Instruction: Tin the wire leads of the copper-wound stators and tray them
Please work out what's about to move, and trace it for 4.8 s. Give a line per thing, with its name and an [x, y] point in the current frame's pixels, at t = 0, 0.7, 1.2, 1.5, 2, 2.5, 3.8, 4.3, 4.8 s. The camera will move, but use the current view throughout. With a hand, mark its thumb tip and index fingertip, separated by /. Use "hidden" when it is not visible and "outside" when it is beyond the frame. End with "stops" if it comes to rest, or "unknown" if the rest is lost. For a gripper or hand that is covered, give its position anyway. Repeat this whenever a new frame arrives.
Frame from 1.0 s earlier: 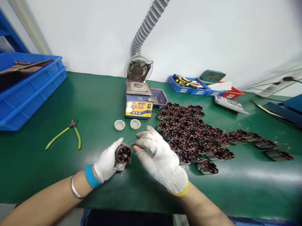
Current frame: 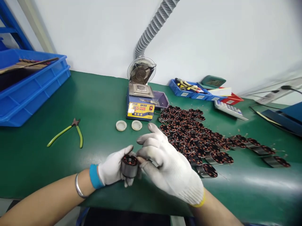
copper-wound stator: [129, 166] [125, 162] [125, 164] [127, 163] [136, 152] [143, 142] [152, 165] [154, 171] [152, 165]
right hand: [141, 155]/[138, 159] [139, 153]/[138, 156] [139, 158]/[138, 161] [164, 143]/[163, 145] [134, 158]/[137, 143] [142, 150]/[142, 134] [151, 169]/[144, 154] [153, 180]/[147, 155] [155, 169]/[144, 151]

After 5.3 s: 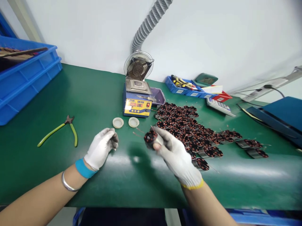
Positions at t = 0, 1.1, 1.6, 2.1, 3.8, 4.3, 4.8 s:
copper-wound stator: [152, 139] [150, 121] [144, 117] [142, 122] [173, 74] outside hidden
small white round dish: [134, 122] [134, 122] [134, 122] [135, 125] [137, 129] stops
left hand: [119, 133]/[115, 138] [133, 157]/[133, 157] [132, 156]/[132, 158] [132, 156]/[132, 159] [134, 153]/[135, 156] unknown
right hand: [150, 143]/[148, 129] [149, 119]/[147, 115] [144, 123]/[139, 118] [141, 127]/[141, 123] [183, 75]/[177, 73] outside outside

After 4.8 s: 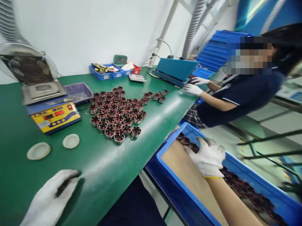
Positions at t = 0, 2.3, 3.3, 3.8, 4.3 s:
copper-wound stator: [119, 137] [71, 179] [40, 218] [65, 193] [64, 190]
left hand: [76, 176]/[76, 174] [51, 167]/[70, 185] unknown
right hand: [186, 145]/[191, 136] [42, 179]/[46, 186] outside outside/[3, 223] [17, 203]/[19, 212]

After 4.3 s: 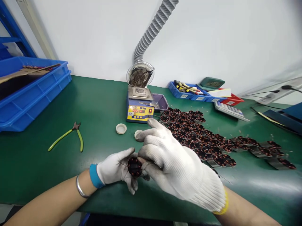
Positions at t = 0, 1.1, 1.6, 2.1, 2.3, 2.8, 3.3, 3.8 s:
copper-wound stator: [135, 166] [128, 182] [127, 186] [131, 170] [127, 153] [139, 155] [148, 153] [145, 135]
left hand: [135, 150]/[141, 163] [130, 142]/[126, 155] [128, 141]/[122, 153] unknown
right hand: [144, 157]/[143, 162] [136, 163]/[135, 168] [132, 165]/[129, 171] [139, 156]/[137, 161] [169, 158]/[165, 158] [136, 162]/[143, 146] [146, 158]/[146, 143] [142, 136]/[143, 133]

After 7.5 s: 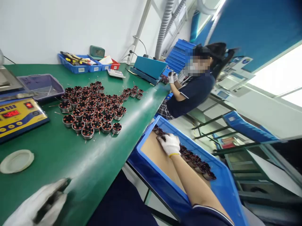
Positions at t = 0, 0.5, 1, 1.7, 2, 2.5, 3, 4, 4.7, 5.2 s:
copper-wound stator: [117, 129] [118, 128] [74, 189] [56, 194] [54, 193] [55, 188] [61, 182] [57, 209] [56, 195] [62, 176]
right hand: [159, 138]/[161, 140] [121, 135]/[116, 122] [58, 220]/[26, 209] [5, 214]/outside unknown

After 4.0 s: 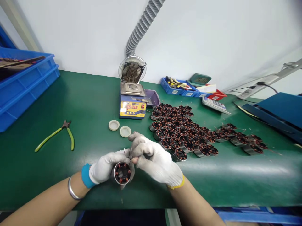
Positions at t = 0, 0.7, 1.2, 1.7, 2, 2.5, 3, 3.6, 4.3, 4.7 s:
copper-wound stator: [124, 173] [130, 165] [133, 156] [128, 159] [126, 159] [128, 164] [125, 160] [127, 146] [143, 137] [139, 135]
right hand: [131, 158]/[136, 164] [138, 157]/[135, 163] [139, 147]/[142, 155] [139, 145]/[133, 148] [136, 150]/[134, 155] [134, 156]/[130, 160] [133, 152]/[127, 155] [124, 155]/[130, 137] [137, 142]/[139, 131] [132, 138]/[132, 130]

